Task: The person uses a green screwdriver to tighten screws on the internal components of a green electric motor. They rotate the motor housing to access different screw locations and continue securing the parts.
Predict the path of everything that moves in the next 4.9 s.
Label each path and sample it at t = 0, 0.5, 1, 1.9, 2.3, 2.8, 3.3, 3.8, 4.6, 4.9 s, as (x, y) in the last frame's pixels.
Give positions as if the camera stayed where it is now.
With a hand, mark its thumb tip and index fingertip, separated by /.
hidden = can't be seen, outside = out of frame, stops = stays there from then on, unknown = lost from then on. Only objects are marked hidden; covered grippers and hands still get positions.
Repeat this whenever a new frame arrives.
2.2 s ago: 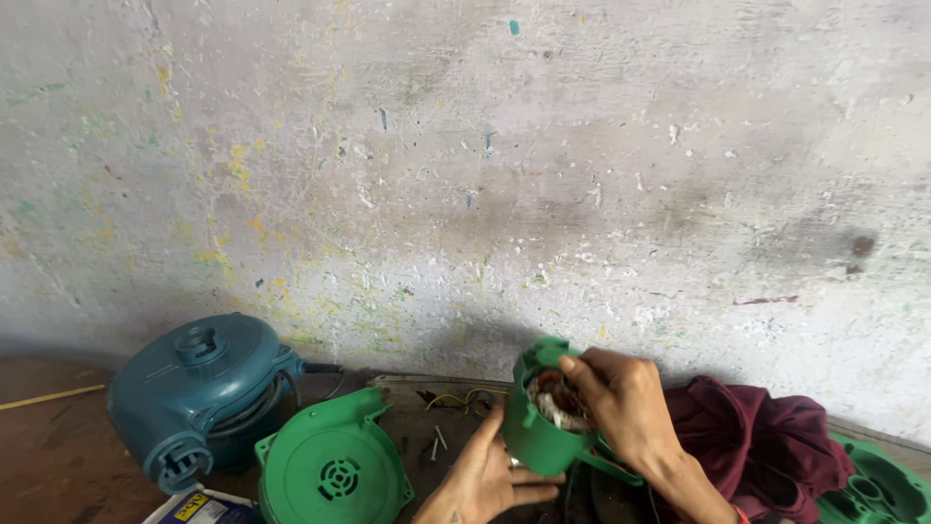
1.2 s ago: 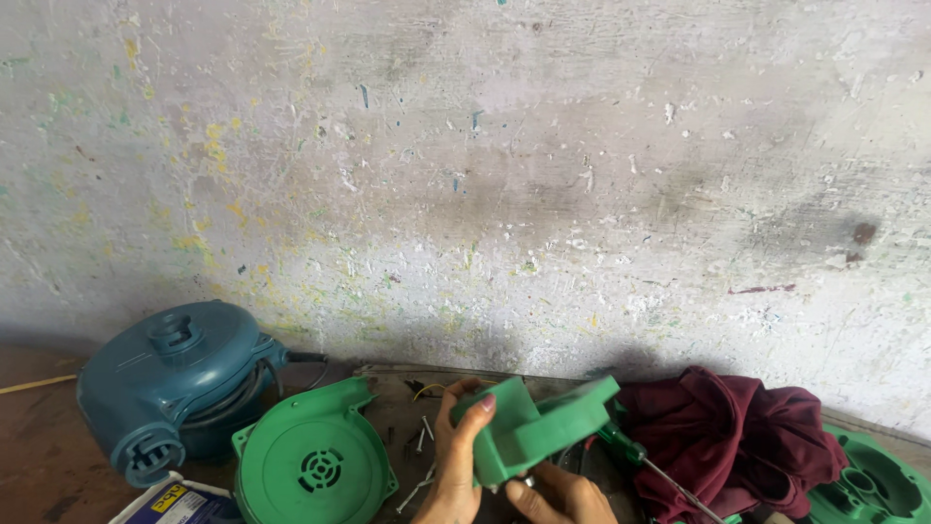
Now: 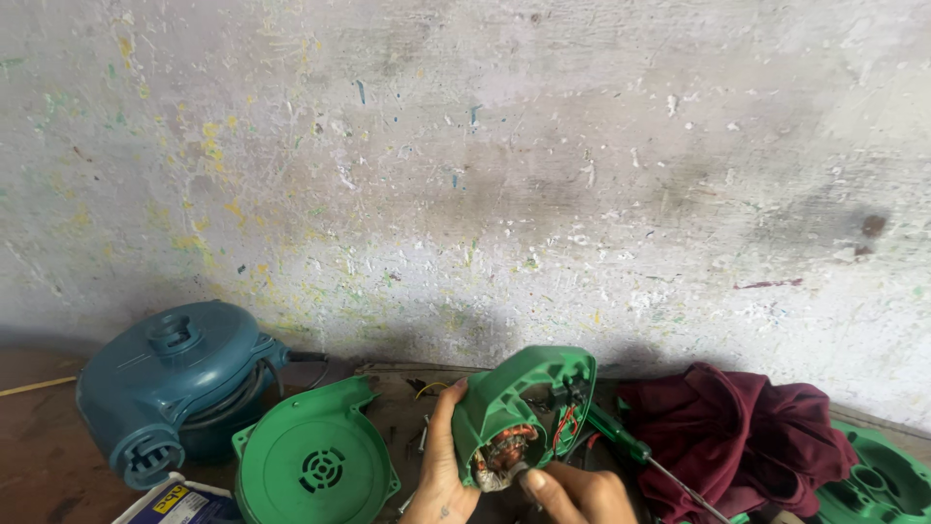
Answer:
left hand: (455, 385)/(486, 392) (451, 387)/(488, 393) (458, 391)/(495, 395) (437, 399)/(491, 397) (439, 394)/(494, 398) (444, 395)/(501, 403) (449, 394)/(508, 404) (450, 396)/(508, 406) (460, 398)/(516, 406) (454, 396)/(499, 402)
right hand: (540, 482)/(538, 494) (504, 504)/(530, 438) (509, 499)/(534, 411) (526, 498)/(545, 425) (532, 486)/(550, 429) (531, 483)/(549, 433) (538, 481)/(553, 431) (563, 460)/(553, 429) (523, 491)/(535, 453) (534, 496)/(545, 476)

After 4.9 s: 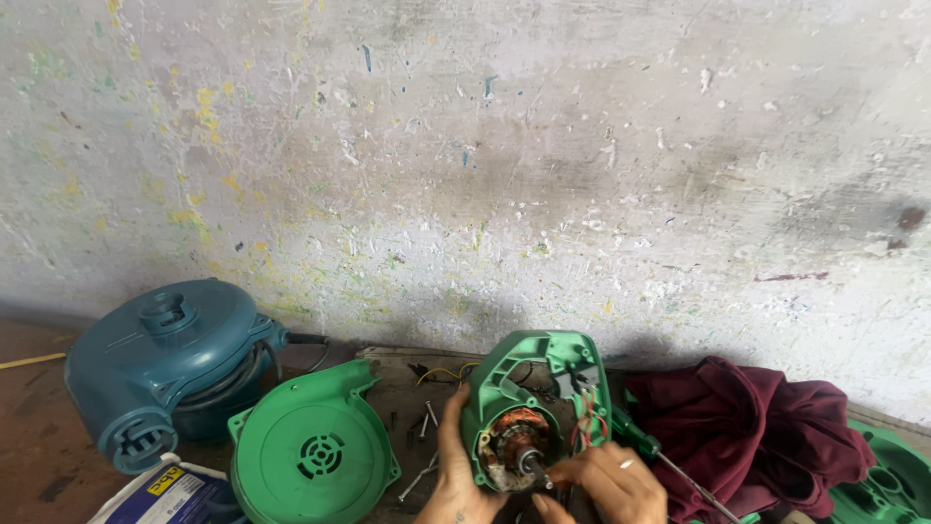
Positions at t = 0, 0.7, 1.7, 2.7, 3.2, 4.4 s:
green motor housing with copper windings: (532, 415) (525, 403) (537, 411) (516, 398) (549, 404) (542, 417)
left hand: (462, 387)/(508, 393) (464, 376)/(484, 382) (471, 374)/(491, 385) (442, 395)/(503, 393) (479, 396)/(533, 434) (545, 430)/(500, 359)
right hand: (544, 493)/(556, 472) (532, 443)/(512, 471) (521, 486)/(531, 453) (537, 491)/(559, 403) (576, 480)/(584, 405) (573, 414)/(566, 380)

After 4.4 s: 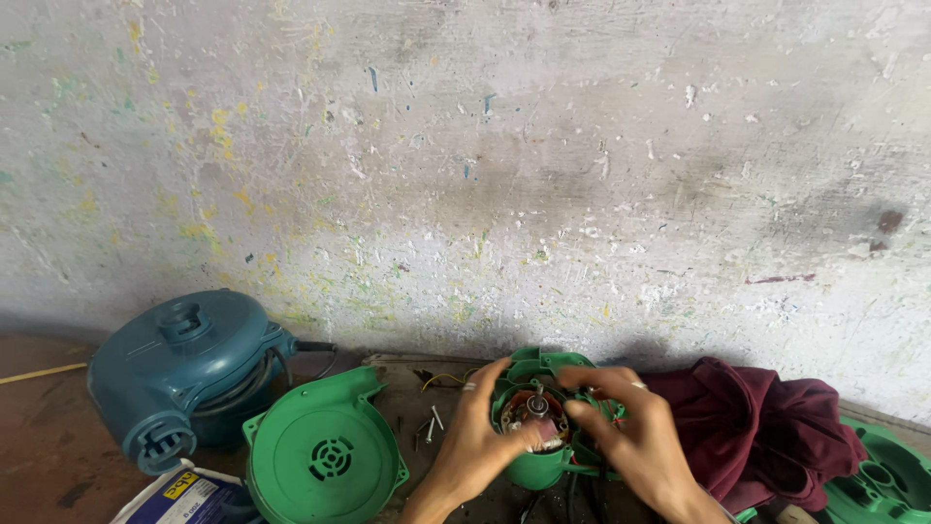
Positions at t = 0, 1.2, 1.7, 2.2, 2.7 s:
left hand: (547, 429)/(503, 362) (545, 462)/(521, 371) (550, 432)/(520, 371) (544, 398)/(551, 391) (550, 418)/(549, 377)
right hand: (574, 413)/(567, 381) (550, 402)/(533, 370) (579, 384)/(571, 379) (624, 394)/(623, 384) (612, 431)/(613, 409)

